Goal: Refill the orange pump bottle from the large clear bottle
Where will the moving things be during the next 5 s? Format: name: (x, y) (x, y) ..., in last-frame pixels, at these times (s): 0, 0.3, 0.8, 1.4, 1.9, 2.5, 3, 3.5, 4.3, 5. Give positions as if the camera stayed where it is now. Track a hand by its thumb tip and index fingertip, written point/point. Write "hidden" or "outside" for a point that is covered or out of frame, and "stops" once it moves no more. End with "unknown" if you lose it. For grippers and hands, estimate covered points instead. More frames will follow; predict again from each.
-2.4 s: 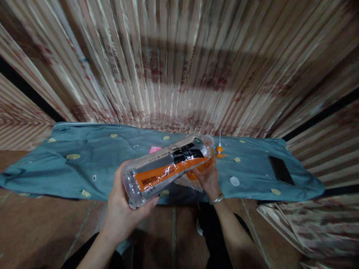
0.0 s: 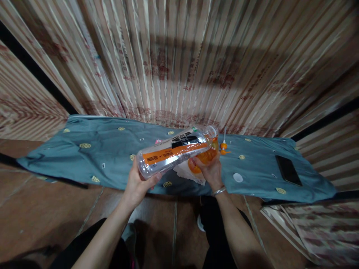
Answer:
large clear bottle with orange and black label: (176, 151) (178, 151) (181, 152) (186, 151) (183, 140) (179, 139) (173, 132) (167, 136) (161, 140) (170, 145)
left hand: (163, 172)/(151, 158) (165, 172)/(156, 159) (166, 171)/(164, 158) (162, 166)/(164, 155) (159, 159)/(165, 155) (164, 159)/(168, 155) (168, 163)/(167, 149) (175, 169)/(171, 153) (178, 170)/(167, 156) (175, 173)/(162, 158)

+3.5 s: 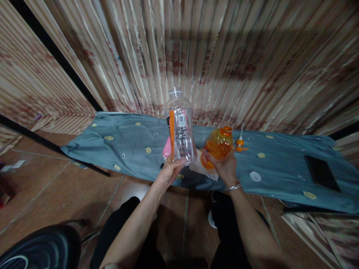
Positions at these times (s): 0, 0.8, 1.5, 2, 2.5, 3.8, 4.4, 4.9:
large clear bottle with orange and black label: (181, 129) (175, 133) (183, 137) (178, 133) (171, 129) (177, 148) stops
left hand: (188, 160)/(185, 146) (191, 162)/(181, 149) (188, 164)/(175, 150) (179, 163)/(162, 146) (170, 161)/(152, 143) (162, 161)/(161, 149) (160, 158)/(159, 148) (157, 157)/(150, 145)

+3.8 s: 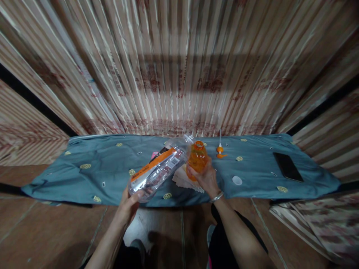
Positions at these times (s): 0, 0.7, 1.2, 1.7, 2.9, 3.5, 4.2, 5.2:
left hand: (144, 188)/(144, 172) (142, 186)/(142, 172) (138, 186)/(132, 170) unknown

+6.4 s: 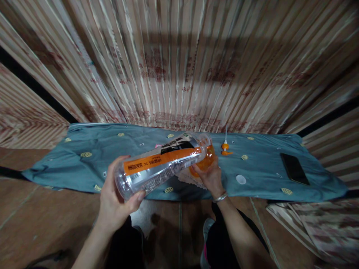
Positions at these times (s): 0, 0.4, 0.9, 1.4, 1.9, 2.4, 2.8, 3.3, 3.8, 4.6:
large clear bottle with orange and black label: (162, 164) (162, 165) (162, 164) (162, 164) (163, 163) (167, 161) stops
left hand: (145, 186)/(128, 159) (145, 186)/(128, 160) (145, 185)/(128, 158) (145, 185)/(128, 159) (147, 186)/(129, 159) (150, 188)/(132, 159) (152, 189)/(134, 160) (152, 189)/(135, 159) (153, 188)/(135, 157) (155, 187)/(135, 158)

